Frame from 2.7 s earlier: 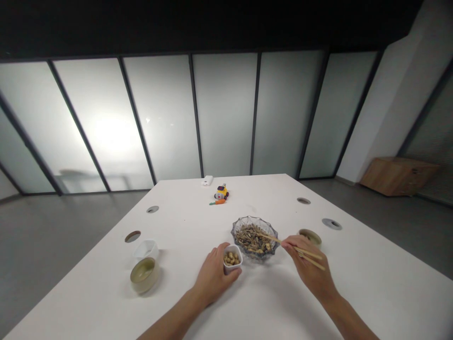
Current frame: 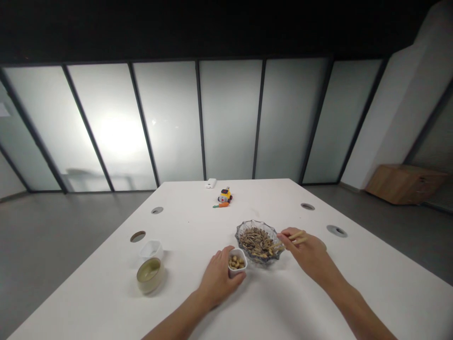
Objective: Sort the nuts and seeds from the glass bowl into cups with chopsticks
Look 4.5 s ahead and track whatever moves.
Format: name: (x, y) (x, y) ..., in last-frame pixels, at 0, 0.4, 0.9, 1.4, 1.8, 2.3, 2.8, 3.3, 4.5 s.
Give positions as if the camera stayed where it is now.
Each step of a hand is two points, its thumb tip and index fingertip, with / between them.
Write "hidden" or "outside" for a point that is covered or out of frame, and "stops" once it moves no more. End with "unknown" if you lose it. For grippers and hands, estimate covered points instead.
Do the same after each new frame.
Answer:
pair of wooden chopsticks: (290, 240) (300, 244) (306, 247) (301, 247) (298, 247) (300, 246) (292, 252) stops
right hand: (278, 234)/(280, 242) (294, 233)/(293, 240) (296, 236)/(293, 243) (294, 237)/(290, 245) (289, 241)/(287, 246) (292, 239)/(289, 245) (293, 242)/(285, 249) (291, 242)/(287, 252) (288, 241)/(283, 248)

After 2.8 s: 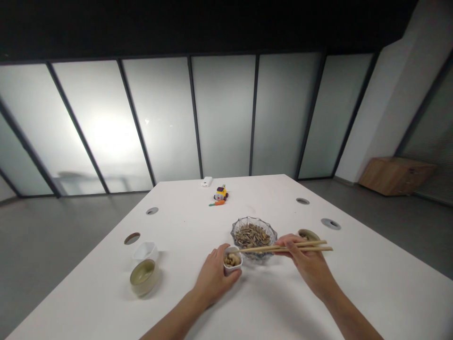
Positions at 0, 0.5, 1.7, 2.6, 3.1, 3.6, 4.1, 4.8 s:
pair of wooden chopsticks: (286, 247) (288, 247) (287, 245) (275, 251) (286, 246) (289, 247) (287, 247) (282, 250)
right hand: (286, 238)/(279, 245) (285, 238)/(281, 248) (281, 237)/(277, 244) (270, 246)/(266, 251) (281, 238)/(277, 244) (285, 236)/(283, 247) (282, 238)/(279, 248) (276, 246)/(274, 252)

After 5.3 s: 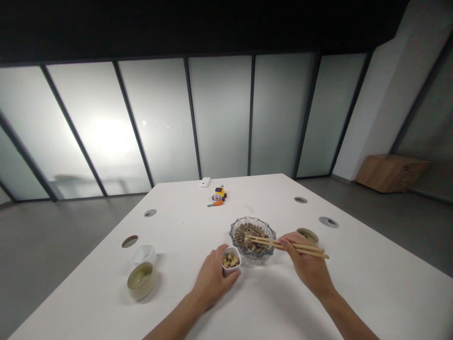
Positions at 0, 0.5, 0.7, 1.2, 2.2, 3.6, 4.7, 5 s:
right hand: (280, 238)/(278, 245) (285, 236)/(283, 240) (281, 237)/(279, 241) (281, 237)/(280, 243) (282, 236)/(280, 242) (274, 245)/(269, 244) (278, 240)/(275, 247) (283, 239)/(278, 242)

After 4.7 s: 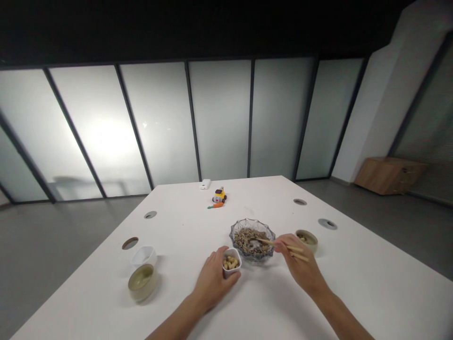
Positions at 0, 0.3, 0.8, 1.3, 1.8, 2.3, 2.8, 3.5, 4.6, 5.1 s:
pair of wooden chopsticks: (283, 246) (291, 247) (273, 248) (290, 245) (280, 245) (278, 271) (273, 275) (307, 277) (325, 267) (325, 263)
white square cup of peanuts: (231, 263) (231, 262) (232, 263) (231, 263) (232, 264) (232, 266) (239, 276) (262, 272) (287, 240) (291, 238)
left hand: (234, 275)/(230, 251) (234, 275)/(229, 251) (234, 276)/(230, 251) (235, 276)/(230, 251) (234, 277)/(230, 251) (235, 279)/(232, 253) (243, 295)/(240, 258) (239, 291)/(241, 262) (236, 286)/(241, 269) (235, 287)/(241, 269)
right hand: (277, 242)/(274, 249) (282, 240)/(278, 244) (273, 241)/(267, 245) (279, 238)/(275, 239) (278, 238)/(273, 241) (261, 274)/(261, 276) (247, 284)/(239, 262) (262, 283)/(263, 269) (286, 242)/(292, 243) (288, 237)/(294, 239)

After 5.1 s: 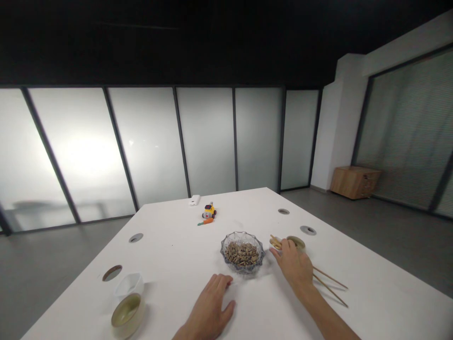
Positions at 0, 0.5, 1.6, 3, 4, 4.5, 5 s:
pair of wooden chopsticks: (309, 268) (282, 279) (263, 290) (255, 255) (254, 260) (256, 256) (253, 260)
round green ceramic cup: (128, 315) (128, 315) (125, 316) (216, 288) stops
left hand: (229, 306)/(234, 286) (231, 308)/(234, 288) (147, 295)/(138, 279) (223, 298)/(212, 266) (221, 299)/(214, 270) stops
right hand: (275, 246)/(281, 248) (256, 269)/(257, 275) (241, 290)/(244, 298) (252, 248)/(252, 257) (249, 257)/(249, 261) (251, 253)/(250, 256) (249, 257)/(247, 260)

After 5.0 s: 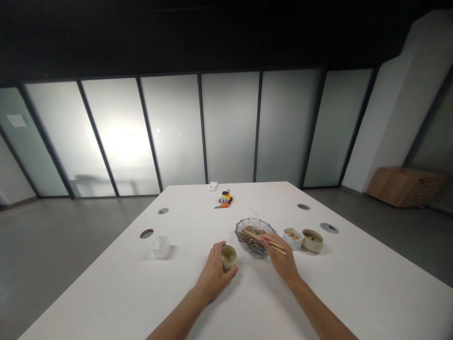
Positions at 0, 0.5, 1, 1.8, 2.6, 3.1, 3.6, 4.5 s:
pair of wooden chopsticks: (265, 242) (270, 239) (271, 238) (269, 239) (276, 232) (274, 236) (267, 241) (271, 238)
right hand: (261, 239)/(259, 241) (267, 234)/(264, 237) (268, 233)/(264, 236) (268, 233)/(264, 238) (282, 226)/(278, 231) (275, 228)/(272, 234) (264, 237)/(261, 240) (270, 230)/(267, 237)

